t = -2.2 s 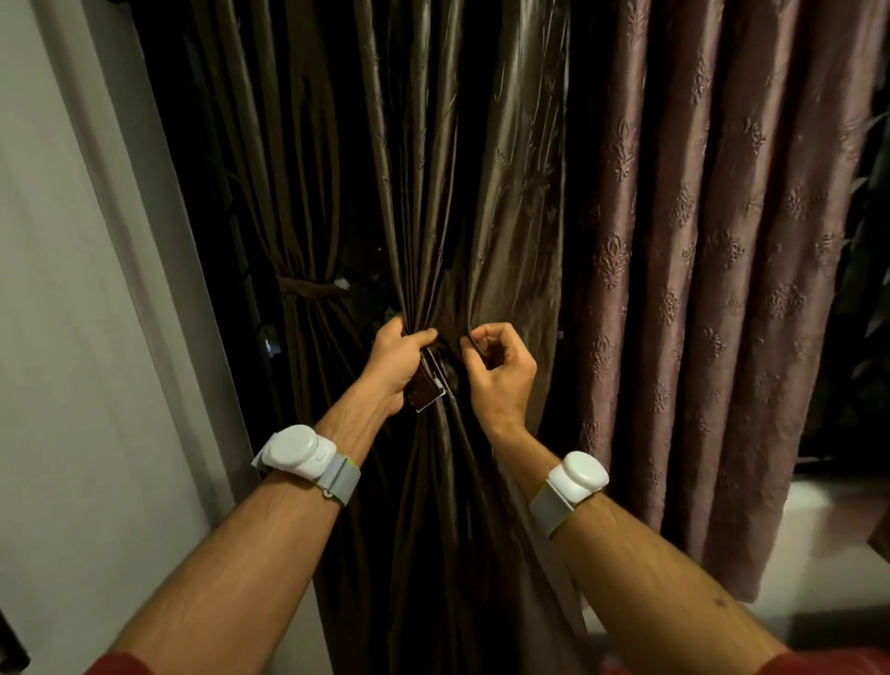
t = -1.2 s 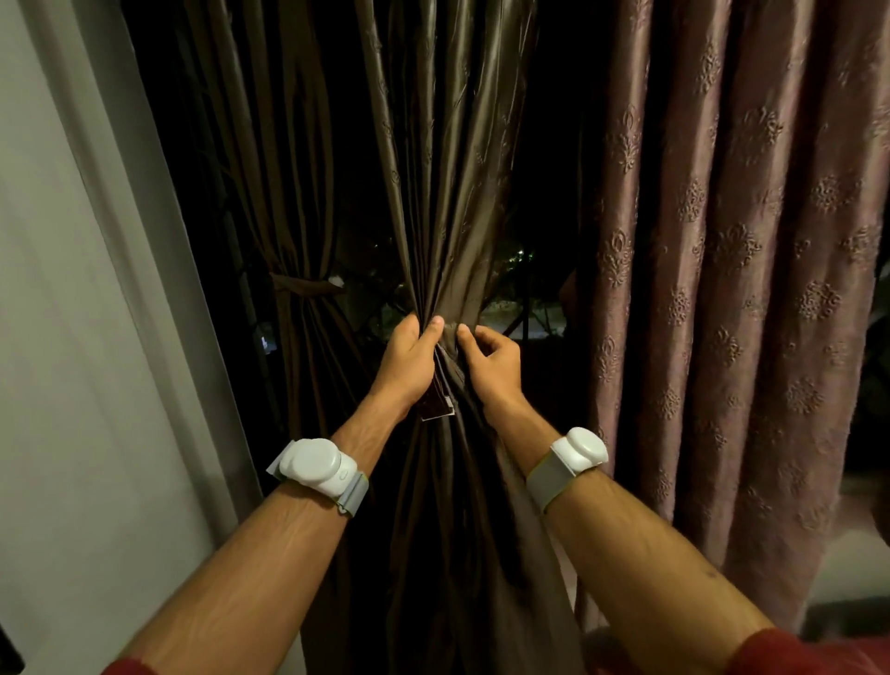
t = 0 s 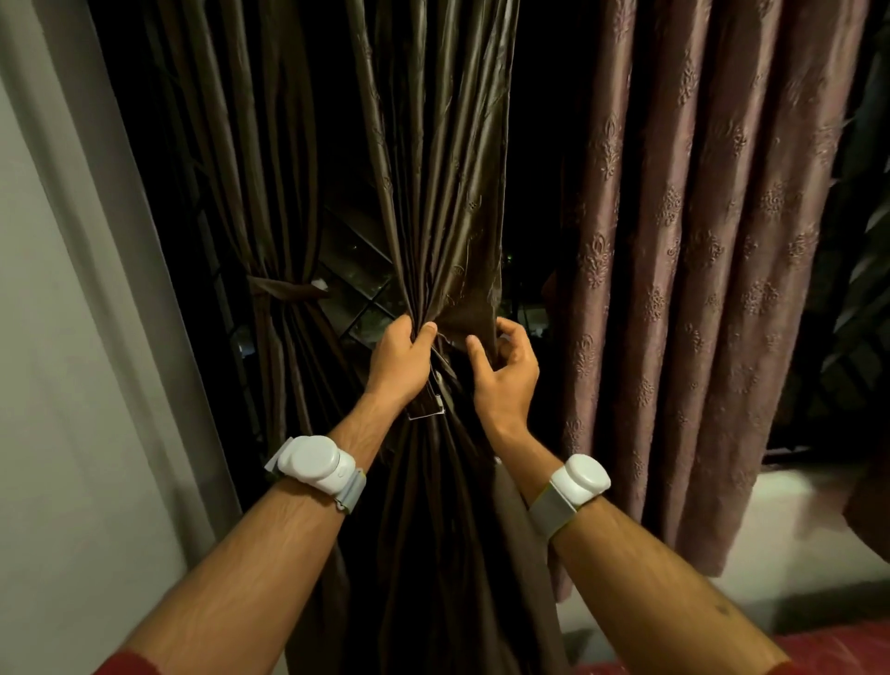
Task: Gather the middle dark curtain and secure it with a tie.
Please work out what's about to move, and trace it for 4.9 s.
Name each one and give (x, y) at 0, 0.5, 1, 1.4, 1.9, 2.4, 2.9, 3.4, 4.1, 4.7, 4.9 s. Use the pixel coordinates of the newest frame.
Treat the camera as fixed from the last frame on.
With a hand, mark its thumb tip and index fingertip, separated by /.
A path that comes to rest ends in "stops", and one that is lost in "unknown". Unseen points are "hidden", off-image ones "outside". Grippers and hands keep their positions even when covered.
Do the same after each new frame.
dark brown curtain: (445, 295) (441, 294) (439, 289) (425, 287) (423, 287) (429, 289) (484, 296) (502, 300) (486, 302) (456, 285) (456, 285)
dark brown curtain tie: (426, 399) (426, 404) (418, 399) (436, 368) (456, 360) (457, 354) (490, 339) (502, 336) (486, 337) (454, 318) (454, 318)
left hand: (429, 319)/(418, 345) (464, 317)/(438, 339) (447, 323)/(451, 326) (433, 314)/(435, 321) (424, 308)/(413, 311) (429, 308)/(414, 309) (482, 327)/(453, 335) (529, 350)/(527, 361) (511, 348)/(509, 358) (501, 348)/(501, 365) (520, 342)/(520, 357)
right hand: (472, 337)/(485, 325) (446, 353)/(440, 346) (490, 325)/(488, 318) (472, 343)/(469, 331) (465, 364)/(458, 357) (466, 360)/(458, 356) (519, 336)/(509, 340) (538, 340)/(524, 351) (520, 344)/(516, 349) (570, 331)/(590, 321) (562, 319)/(622, 303)

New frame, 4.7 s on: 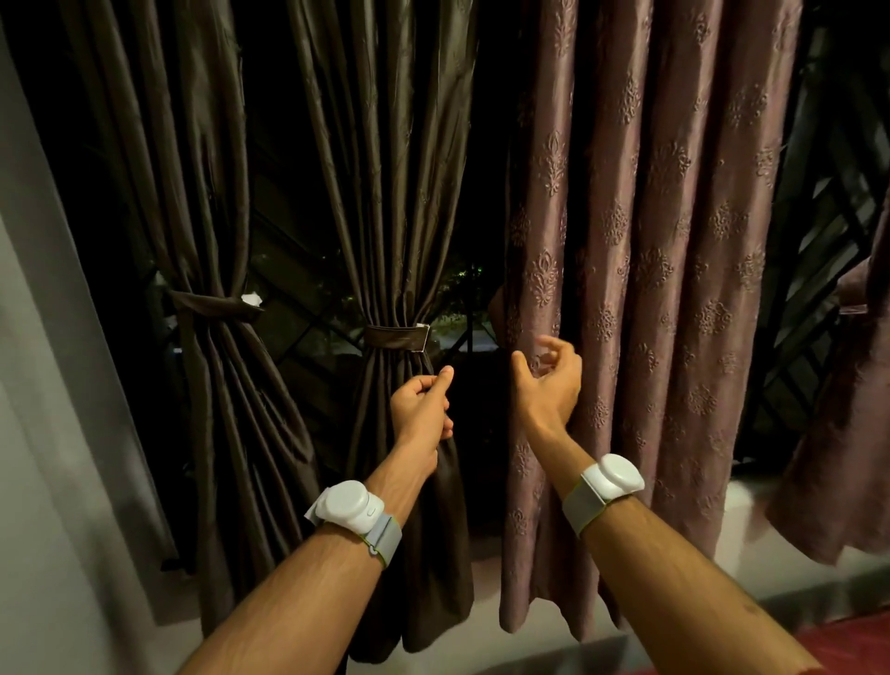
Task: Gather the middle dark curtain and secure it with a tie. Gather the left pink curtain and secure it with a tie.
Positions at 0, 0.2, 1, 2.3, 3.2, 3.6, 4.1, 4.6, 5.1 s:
pink embossed curtain: (633, 285) (633, 285) (647, 284) (588, 298) (606, 290) (609, 289) (605, 289) (596, 284) (586, 287)
pink curtain tie: hidden hidden (518, 320) (476, 346) (474, 347) (482, 356) (480, 333) (456, 310) (437, 308)
left hand: (448, 371)/(447, 388) (467, 364)/(468, 380) (538, 314)/(513, 310) (494, 306)/(503, 305) (495, 295)/(483, 273) (507, 301)/(515, 309) (498, 294)/(499, 311) (477, 301)/(494, 291) (454, 300)/(453, 314)
right hand: (518, 352)/(539, 342) (511, 339)/(572, 322) (599, 345)/(592, 350) (535, 310)/(560, 302) (553, 318)/(552, 323) (567, 318)/(565, 325) (557, 318)/(556, 321) (507, 302)/(551, 283) (500, 313)/(509, 309)

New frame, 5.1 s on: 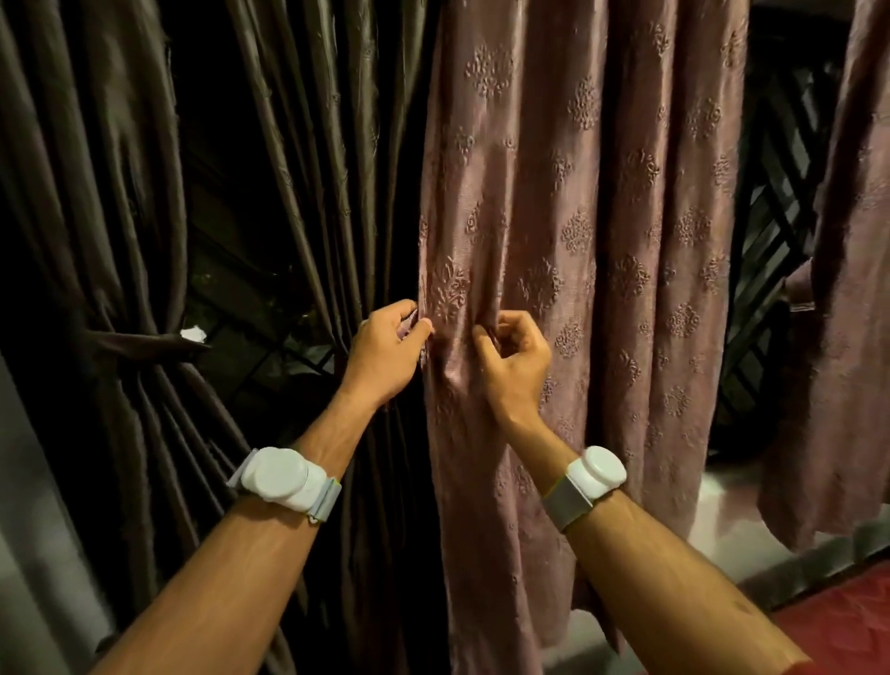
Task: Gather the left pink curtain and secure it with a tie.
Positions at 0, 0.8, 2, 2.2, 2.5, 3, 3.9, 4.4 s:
pink embossed curtain: (570, 299) (578, 300) (592, 309) (591, 309) (584, 314) (602, 322) (583, 314) (568, 310)
left hand: (429, 318)/(428, 333) (452, 308)/(417, 343) (487, 305)/(443, 343) (480, 304)/(435, 341) (471, 306)/(433, 343) (470, 308)/(453, 344) stops
right hand: (479, 330)/(489, 325) (468, 324)/(484, 312) (481, 335)/(479, 331) (502, 316)/(545, 294) (478, 319)/(478, 312) (482, 336)/(485, 320) (494, 310)/(519, 303) (498, 321)/(507, 315)

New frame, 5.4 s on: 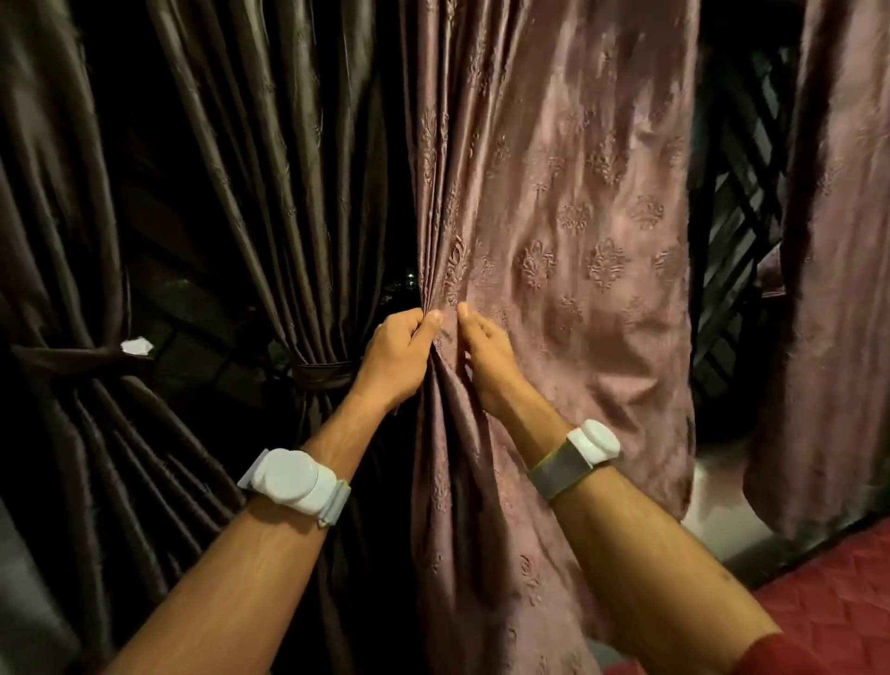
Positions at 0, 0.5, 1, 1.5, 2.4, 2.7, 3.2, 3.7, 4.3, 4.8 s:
pink embossed curtain: (542, 306) (533, 309) (553, 300) (517, 291) (536, 306) (493, 297) (523, 302) (510, 293) (516, 302) (517, 300)
left hand: (437, 307)/(412, 347) (440, 304)/(429, 344) (454, 305)/(438, 345) (418, 311)/(400, 354) (457, 315)/(440, 352) (431, 311)/(415, 349) (466, 306)/(448, 347) (456, 310)/(437, 349) (460, 307)/(449, 345) (464, 314)/(451, 347)
right hand: (458, 308)/(439, 315) (455, 340)/(457, 315) (476, 325)/(524, 290) (465, 331)/(471, 323) (474, 314)/(455, 325) (469, 322)/(476, 321) (464, 343)/(461, 333) (472, 317)/(475, 312) (466, 349)/(463, 333) (491, 315)/(533, 307)

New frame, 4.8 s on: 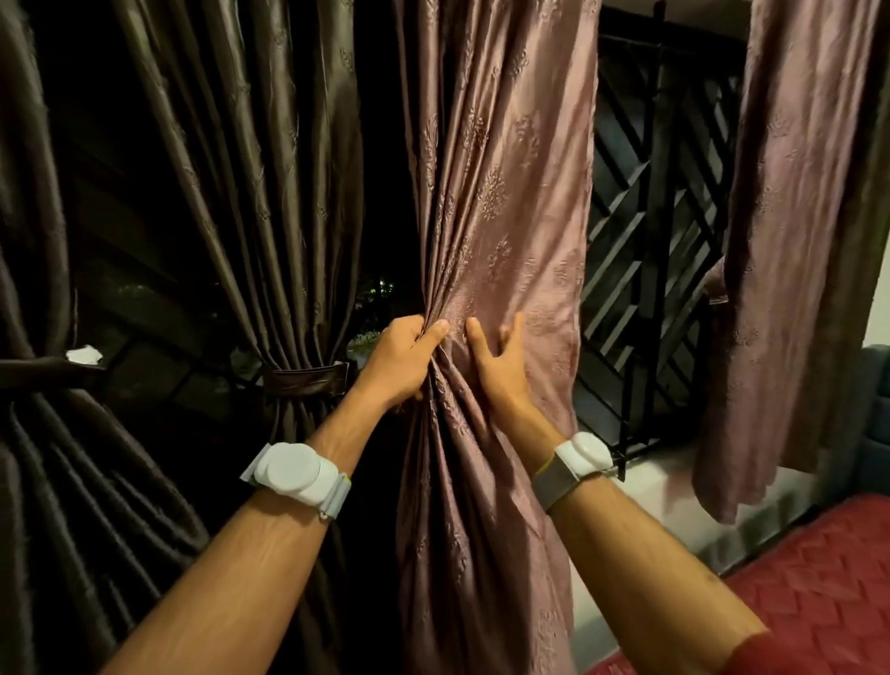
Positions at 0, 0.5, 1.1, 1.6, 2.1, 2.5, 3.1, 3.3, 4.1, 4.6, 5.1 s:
pink embossed curtain: (494, 306) (449, 303) (482, 303) (459, 305) (464, 302) (453, 304) (455, 307) (462, 307) (456, 305) (475, 305) (479, 304)
pink curtain tie: hidden hidden hidden hidden hidden hidden (476, 331) (495, 333) (469, 359) (485, 358) (482, 348)
left hand: (442, 320)/(428, 353) (426, 320)/(415, 353) (447, 320)/(426, 353) (442, 314)/(430, 355) (454, 320)/(434, 360) (443, 318)/(429, 358) (459, 321)/(463, 357) (463, 325)/(475, 360) (456, 322)/(455, 325) (472, 321)/(460, 317) (469, 320)/(475, 323)
right hand: (469, 322)/(508, 313) (438, 346)/(437, 333) (470, 330)/(502, 319) (447, 356)/(447, 334) (470, 338)/(467, 343) (472, 351)/(478, 332) (495, 345)/(484, 334) (498, 343)/(510, 304) (472, 370)/(469, 342) (488, 375)/(478, 370) (484, 386)/(477, 369)

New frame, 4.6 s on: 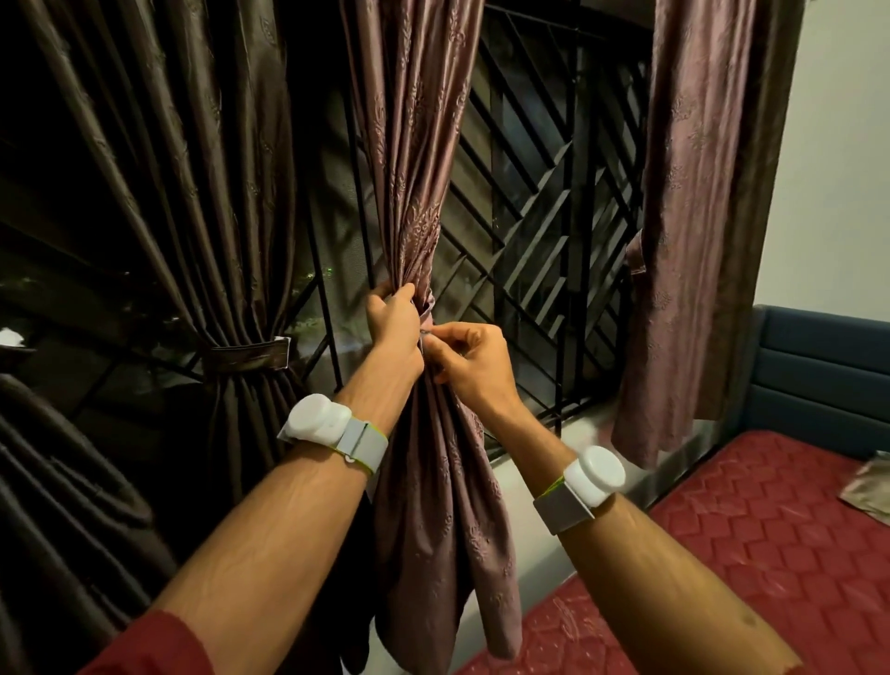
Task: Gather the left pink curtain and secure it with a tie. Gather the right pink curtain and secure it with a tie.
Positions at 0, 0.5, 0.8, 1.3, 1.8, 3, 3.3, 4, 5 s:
pink embossed curtain: (413, 278) (417, 277) (420, 284) (440, 289) (434, 281) (419, 268) (419, 268) (419, 268) hidden
pink curtain tie: (426, 328) (422, 319) (424, 322) (443, 322) (437, 309) (419, 301) (419, 301) hidden hidden
pink embossed curtain: (684, 237) (684, 237) (684, 237) (684, 237) (684, 237) (684, 237) (684, 237) (684, 237) (631, 180)
left hand: (410, 291)/(399, 289) (407, 290)/(414, 294) (366, 263)/(404, 273) (414, 268)/(420, 266) (430, 308)/(434, 304) (469, 333)/(471, 345) (528, 307)/(533, 318) (601, 197)/(609, 202) (640, 148)/(627, 146)
right hand: (428, 339)/(418, 335) (425, 349)/(418, 335) (424, 347)/(424, 331) (455, 322)/(444, 325) (437, 327)/(436, 323) (486, 328)/(482, 331) (548, 299)/(542, 302) (631, 184)/(625, 187) (685, 92)/(678, 85)

